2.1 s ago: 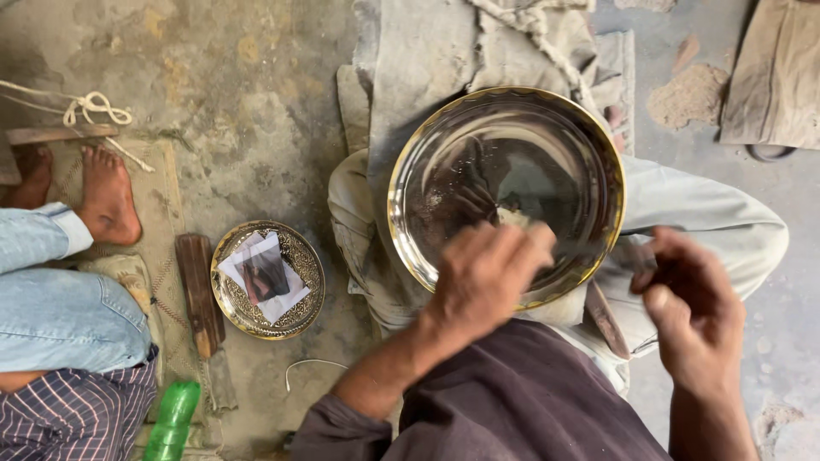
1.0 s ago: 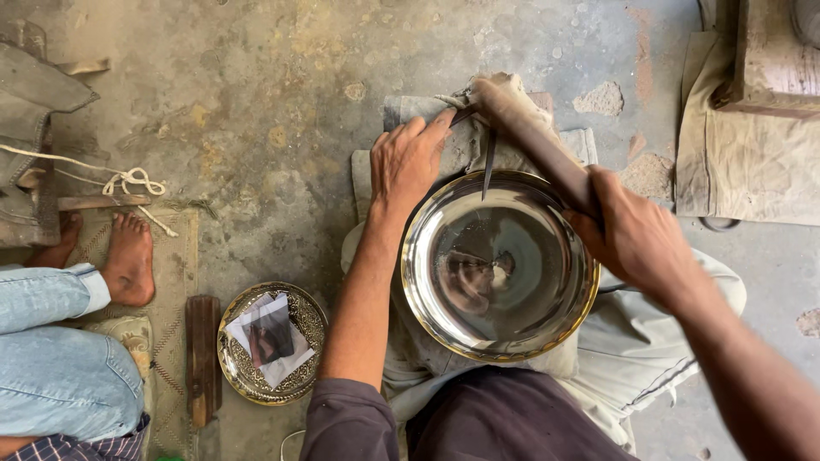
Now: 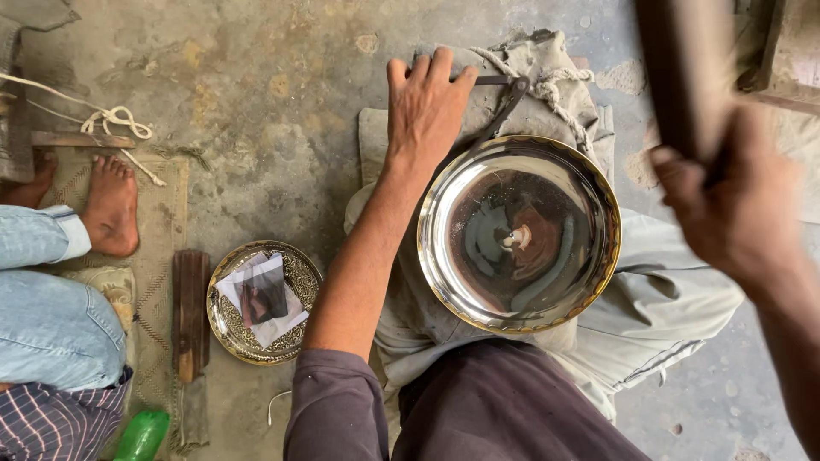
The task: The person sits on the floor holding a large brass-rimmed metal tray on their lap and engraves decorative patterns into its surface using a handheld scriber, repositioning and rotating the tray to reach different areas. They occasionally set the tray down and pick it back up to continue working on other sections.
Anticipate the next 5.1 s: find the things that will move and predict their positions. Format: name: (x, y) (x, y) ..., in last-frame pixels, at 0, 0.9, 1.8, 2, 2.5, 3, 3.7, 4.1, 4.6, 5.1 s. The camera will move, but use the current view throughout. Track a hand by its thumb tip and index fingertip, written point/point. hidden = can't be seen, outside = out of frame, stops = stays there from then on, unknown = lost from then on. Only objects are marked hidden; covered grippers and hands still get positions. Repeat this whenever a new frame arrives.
dark metal scribing dividers: (505, 99) (498, 104) (494, 114) (502, 121) (596, 237) (548, 228) (522, 218) stops
dark wooden mallet stick: (685, 77) hidden (767, 175) (658, 276) (585, 342) stops
left hand: (471, 60)/(488, 40) (466, 54)/(501, 31) (467, 73)/(494, 55) (480, 87)/(487, 75) (555, 246)/(556, 224) (524, 226)/(520, 206) (500, 227)/(504, 206) stops

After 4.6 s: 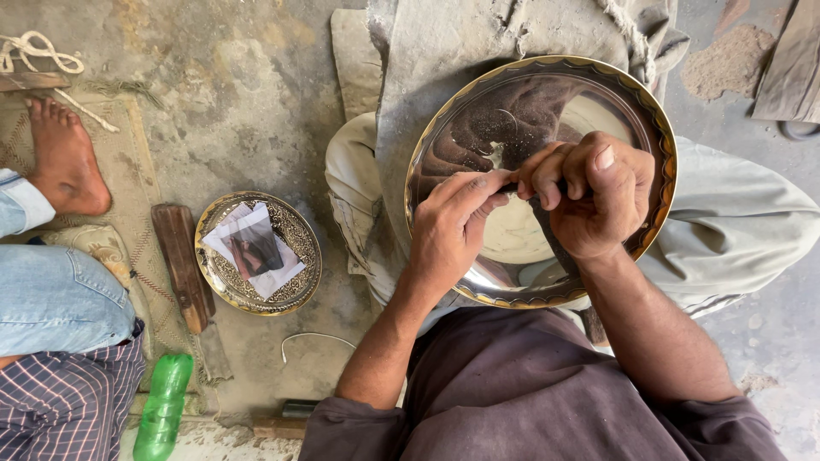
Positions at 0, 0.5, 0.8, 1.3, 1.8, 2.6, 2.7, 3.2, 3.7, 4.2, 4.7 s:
dark metal scribing dividers: (523, 187) (522, 186) (518, 200) (529, 223) (484, 228) (479, 236) (478, 238) (477, 238) (474, 237) (527, 208) (494, 229)
left hand: (498, 196)/(505, 171) (500, 193)/(507, 169) (489, 204)/(503, 179) (495, 250)/(505, 230) (464, 260)/(467, 240) (450, 266)/(460, 236) (450, 266)/(460, 235) (444, 267)/(457, 240) (449, 265)/(455, 236) (403, 223)/(400, 202) (407, 235)/(399, 213)
right hand: (612, 150)/(578, 202) (613, 150)/(578, 200) (573, 192)/(551, 221) (502, 224)/(520, 231) (452, 234)/(482, 227) (452, 246)/(479, 235) (450, 247)/(479, 236) (455, 248)/(477, 236) (447, 250)/(479, 233) (512, 207)/(518, 192) (528, 246)/(560, 238)

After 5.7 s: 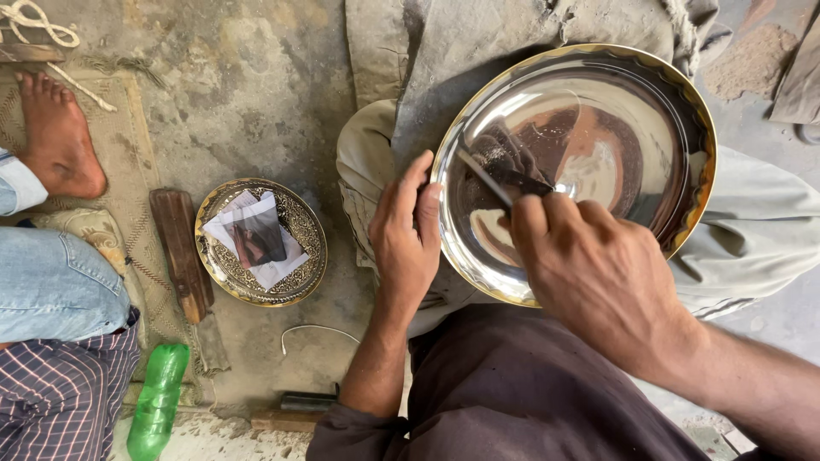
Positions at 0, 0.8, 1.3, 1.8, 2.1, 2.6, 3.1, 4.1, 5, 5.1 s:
large brass-rimmed metal tray: (573, 175) (582, 178) (584, 179) (589, 181) (586, 176) (587, 179) (591, 181) (590, 180) (598, 182) (601, 182)
dark metal scribing dividers: (506, 199) (506, 196) (506, 207) (509, 221) (502, 225) (503, 229) (506, 234) (507, 253) (518, 246) (531, 223)
left hand: (432, 190)/(420, 159) (442, 206)/(429, 177) (429, 173)/(427, 145) (444, 145)/(441, 117) (443, 211)/(433, 182) (445, 217)/(432, 189) (443, 173)/(436, 146) (442, 199)/(439, 171) (449, 141)/(443, 117) (447, 150)/(448, 124)
right hand: (522, 229)/(546, 221) (522, 233)/(545, 235) (528, 241)/(547, 242) (543, 252)/(553, 248) (542, 254)/(548, 251) (550, 259)/(556, 259) (553, 263)/(553, 256) (561, 280)/(552, 268) (563, 263)/(564, 245) (560, 255)/(576, 234)

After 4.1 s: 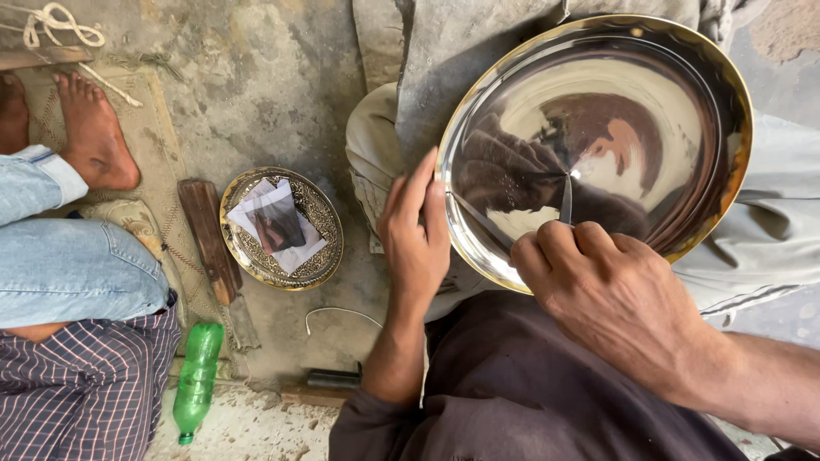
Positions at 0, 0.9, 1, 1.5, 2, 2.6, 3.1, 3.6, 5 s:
dark metal scribing dividers: (505, 238) (518, 230) (531, 206) (516, 222) (489, 221) (491, 223) (491, 223) (497, 213) (586, 174)
left hand: (439, 183)/(436, 153) (441, 121)/(434, 95) (438, 131)/(437, 104) (483, 231)/(501, 201) (465, 233)/(479, 209) (470, 232)/(481, 210) (467, 232)/(482, 210) (435, 228)/(432, 210) (445, 211)/(431, 182)
right hand: (562, 266)/(552, 254) (566, 248)/(567, 229) (562, 239)/(581, 216) (575, 222)/(573, 203) (546, 219)/(554, 207) (552, 221)/(550, 207) (550, 218)/(555, 210) (559, 207)/(552, 192) (608, 206)/(643, 195)

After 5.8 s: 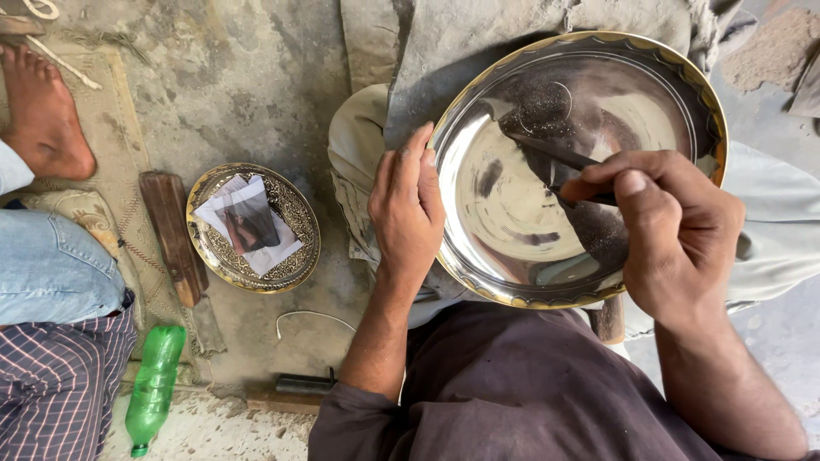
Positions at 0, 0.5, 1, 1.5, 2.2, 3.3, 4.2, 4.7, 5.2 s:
dark metal scribing dividers: (574, 163) (534, 187) (525, 162) (524, 148) (514, 167) (511, 162) (485, 187) stops
left hand: (430, 155)/(427, 125) (428, 157)/(424, 125) (426, 177)/(419, 148) (429, 181)/(423, 154) (428, 180)/(422, 154) (422, 200)/(412, 166) (431, 148)/(433, 105) (418, 204)/(411, 172) (421, 145)/(421, 108)
right hand: (643, 179)/(598, 178) (569, 207)/(520, 170) (517, 163)/(522, 153) (517, 155)/(522, 150) (525, 176)/(520, 179) (510, 168)/(509, 176) (472, 208)/(476, 207) (475, 207)/(477, 206) (469, 216)/(473, 213)

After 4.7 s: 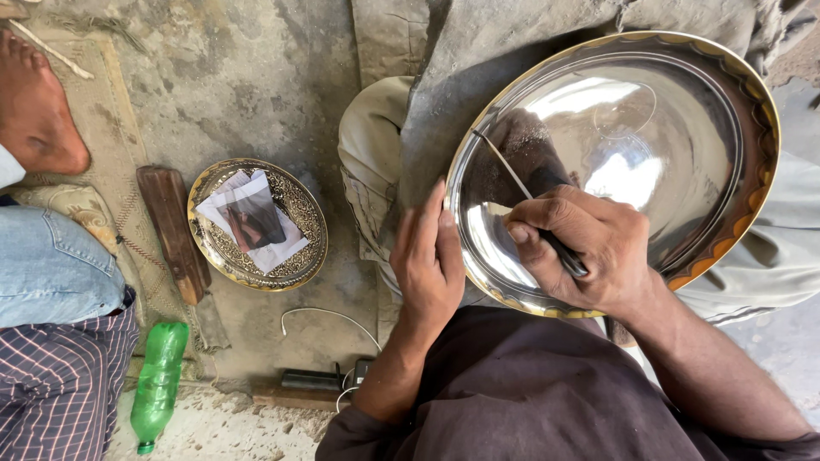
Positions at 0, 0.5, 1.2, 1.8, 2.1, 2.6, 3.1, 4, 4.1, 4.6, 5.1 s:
dark metal scribing dividers: (527, 197) (522, 201) (516, 212) (507, 227) (510, 224) (506, 235) (507, 233) (504, 236) (503, 235) (508, 231) (507, 230)
left hand: (448, 211)/(442, 177) (458, 151)/(460, 112) (458, 140)/(463, 104) (466, 136)/(477, 100) (436, 164)/(438, 135) (466, 134)/(480, 99) (445, 213)/(439, 178) (446, 197)/(444, 162) (453, 162)/(459, 125) (443, 229)/(435, 197) (477, 112)/(485, 84)
right hand: (516, 218)/(517, 217) (508, 227)/(512, 223) (510, 244)/(508, 238) (511, 263)/(502, 256) (508, 262)/(504, 253) (508, 271)/(500, 264) (512, 271)/(499, 265) (513, 277)/(502, 270) (513, 277)/(501, 271) (514, 270)/(505, 262) (515, 269)/(504, 263)

